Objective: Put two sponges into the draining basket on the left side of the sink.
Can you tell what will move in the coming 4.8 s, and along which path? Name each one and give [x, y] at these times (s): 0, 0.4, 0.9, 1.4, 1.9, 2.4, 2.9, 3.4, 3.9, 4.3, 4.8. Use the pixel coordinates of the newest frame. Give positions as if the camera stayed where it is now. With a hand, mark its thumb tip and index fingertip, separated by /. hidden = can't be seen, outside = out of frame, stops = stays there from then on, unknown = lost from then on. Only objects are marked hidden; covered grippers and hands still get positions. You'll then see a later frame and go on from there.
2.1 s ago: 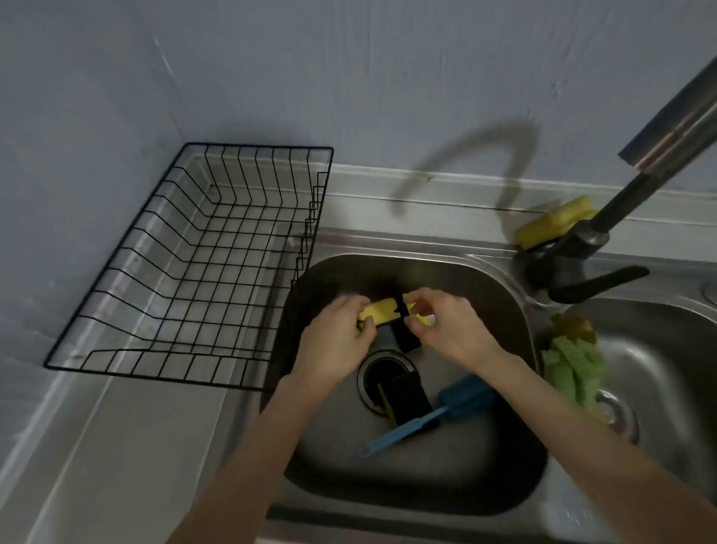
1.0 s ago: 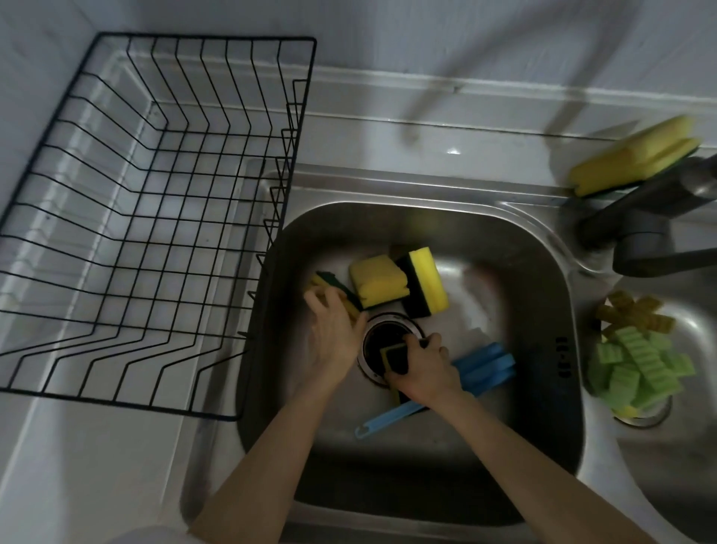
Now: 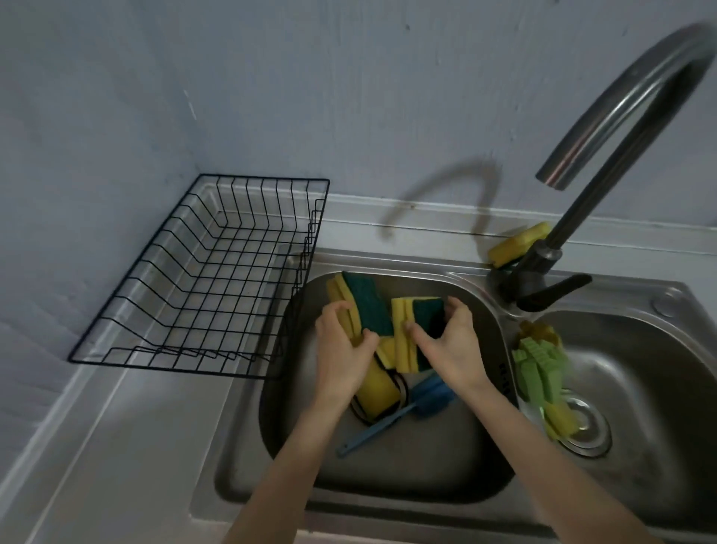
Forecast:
yellow sponge with green scouring pad: [361, 305] [331, 284] [256, 266] [197, 260] [206, 255] [210, 253] [209, 254] [220, 253] stops
yellow sponge with green scouring pad: [417, 332] [391, 303] [317, 278] [257, 221] [236, 221] [230, 225] [227, 219] [235, 221] stops
left hand: [369, 329]/[352, 300] [333, 306]/[313, 279] [251, 284]/[225, 263] [196, 272]/[174, 261] [206, 260]/[192, 259] [207, 260]/[198, 258] [207, 255]/[206, 258] [228, 263]/[233, 258] [230, 262]/[234, 255] [231, 239]/[235, 230] [352, 282]/[346, 264]
right hand: [406, 320]/[446, 292] [392, 287]/[407, 265] [318, 274]/[316, 255] [251, 222]/[267, 194] [232, 231]/[242, 201] [232, 232]/[237, 203] [227, 211]/[240, 207] [239, 241]/[250, 239] [242, 236]/[255, 234] [260, 210]/[263, 204] [362, 244]/[360, 233]

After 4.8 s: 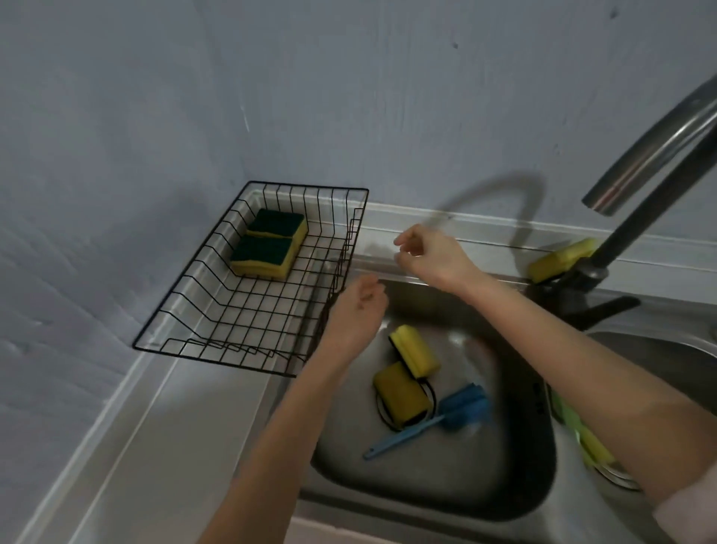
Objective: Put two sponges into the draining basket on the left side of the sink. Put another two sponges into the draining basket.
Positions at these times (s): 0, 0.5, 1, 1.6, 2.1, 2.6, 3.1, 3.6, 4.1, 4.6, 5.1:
yellow sponge with dark scouring pad: [401, 394] [401, 394] [400, 393] [406, 380] [422, 332] [378, 318] [227, 297] [194, 303] [200, 305] [224, 306] [254, 314]
bright yellow sponge with black scouring pad: [413, 351] [413, 351] [406, 345] [423, 336] [440, 283] [372, 255] [288, 252] [257, 284] [255, 287] [257, 277] [249, 281]
left hand: [387, 292]/[381, 274] [395, 366]/[385, 360] [390, 393]/[385, 398] [393, 372]/[385, 370] [414, 327]/[416, 317] [361, 314]/[355, 300] [211, 285]/[197, 284] [189, 283]/[164, 284] [194, 285]/[172, 284] [224, 292]/[200, 270] [247, 310]/[249, 283]
right hand: [398, 254]/[396, 243] [419, 333]/[420, 321] [402, 364]/[421, 341] [419, 348]/[438, 336] [438, 304]/[455, 288] [386, 272]/[397, 258] [311, 237]/[308, 229] [265, 265]/[277, 270] [260, 268]/[275, 274] [270, 252]/[294, 257] [253, 286]/[259, 300]

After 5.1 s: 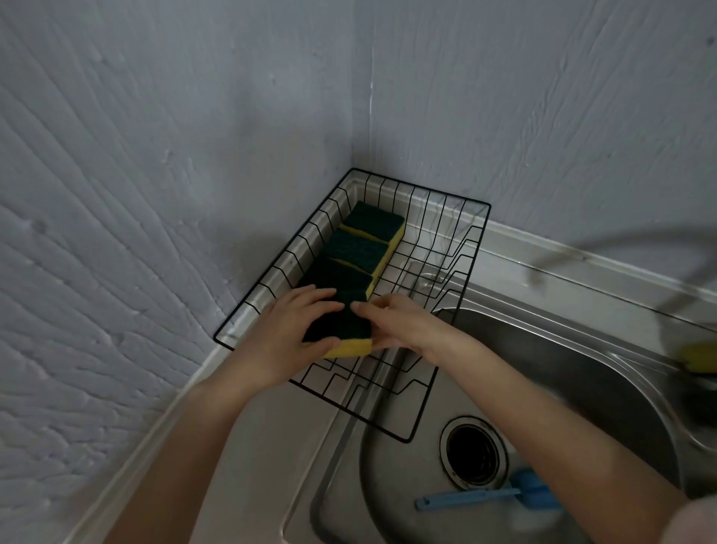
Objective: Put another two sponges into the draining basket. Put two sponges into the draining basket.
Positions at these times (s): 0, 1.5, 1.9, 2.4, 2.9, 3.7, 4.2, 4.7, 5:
yellow sponge with dark scouring pad: [339, 329] [314, 329] [318, 321] [309, 324] stops
yellow sponge with green scouring pad: [699, 359] [699, 359] [699, 359] [699, 359] [699, 359] [699, 359] [699, 359] outside outside
left hand: [347, 340]/[345, 297] [324, 331]/[320, 307] [357, 348]/[353, 305] [519, 482]/[517, 416] outside/[651, 476] outside/[714, 399] outside/[702, 330] outside outside
right hand: [349, 303]/[351, 317] [339, 329]/[359, 307] [387, 348]/[393, 298] [556, 477]/[563, 405] outside/[694, 464] outside outside/[711, 532] outside/[713, 510] outside/[713, 510]

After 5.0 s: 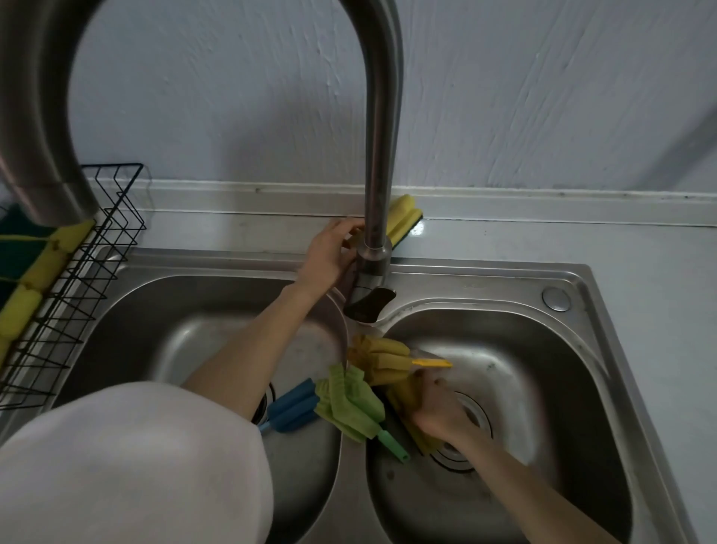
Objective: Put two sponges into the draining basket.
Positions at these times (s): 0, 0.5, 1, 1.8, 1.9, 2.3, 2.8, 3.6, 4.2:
yellow sponge with green scouring pad: [387, 227] [340, 232] [299, 308] [132, 365] [114, 365] [4, 348] outside outside outside
yellow sponge with green scouring pad: [416, 413] [425, 419] [438, 442] [155, 429] [117, 432] outside outside [5, 185] [3, 200]
left hand: [359, 245]/[365, 225] [314, 257]/[310, 241] [273, 339]/[267, 312] [52, 408]/[71, 367] [26, 407]/[45, 367] outside outside outside outside
right hand: [405, 408]/[424, 365] [406, 417]/[431, 372] [415, 421]/[450, 368] [111, 427]/[241, 335] [56, 443]/[207, 318] outside/[47, 286] outside [11, 197]/[43, 167] [14, 220]/[36, 185]

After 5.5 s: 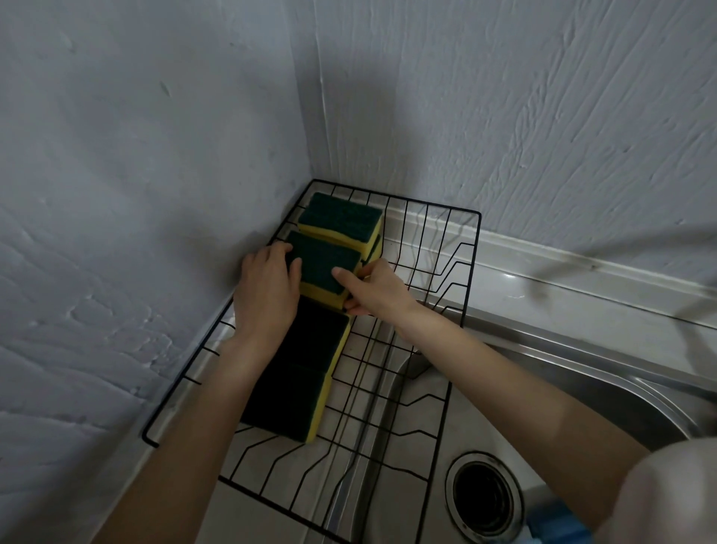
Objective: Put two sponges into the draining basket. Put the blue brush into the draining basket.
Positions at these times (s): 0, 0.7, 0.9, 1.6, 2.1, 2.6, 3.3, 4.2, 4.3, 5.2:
blue sponge brush: [549, 527] [549, 527] [549, 527] [549, 527] outside [513, 534] [551, 529] [592, 515] [589, 499] [468, 291]
left hand: [295, 257]/[286, 243] [375, 317]/[348, 262] [432, 369]/[413, 305] outside/[571, 481] outside/[491, 514] outside/[481, 531] outside/[533, 542] outside outside [437, 332]/[437, 279]
right hand: [334, 269]/[349, 285] [413, 326]/[421, 261] [479, 388]/[489, 311] outside/[604, 468] [548, 539]/[534, 506] [526, 543]/[513, 518] outside/[555, 512] outside outside [678, 257]/[659, 259]

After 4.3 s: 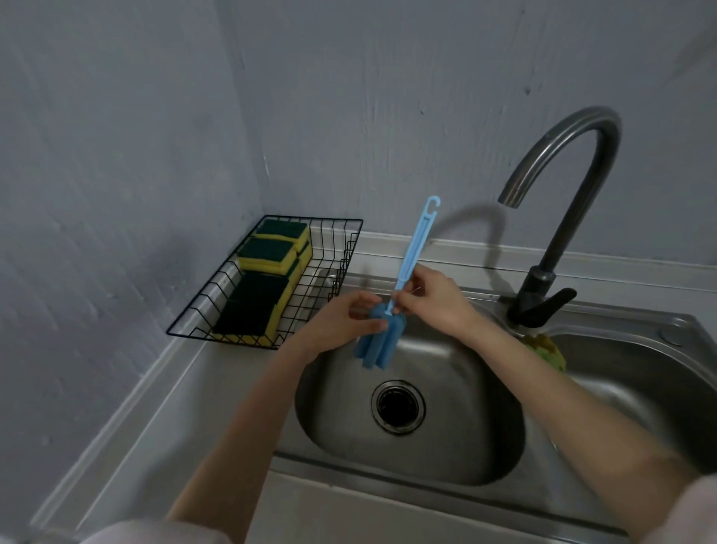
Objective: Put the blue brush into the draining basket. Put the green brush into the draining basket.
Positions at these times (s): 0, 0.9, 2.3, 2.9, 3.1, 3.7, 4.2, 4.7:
blue sponge brush: [392, 303] [341, 238] stops
green sponge brush: [549, 358] [549, 358] [549, 358] [549, 358] [549, 358] [549, 377] [525, 366] [428, 318]
left hand: [387, 324]/[384, 303] [323, 251]/[323, 230] [342, 231]/[344, 223] [430, 271]/[432, 265] [478, 301]/[477, 290] [551, 380]/[541, 342] [532, 351]/[524, 326] [419, 300]/[407, 282]
right hand: [392, 290]/[395, 287] [379, 187]/[377, 190] [393, 236]/[398, 231] [474, 271]/[472, 258] [518, 291]/[509, 282] [563, 393]/[552, 396] [549, 415]/[538, 407] [498, 360]/[493, 362]

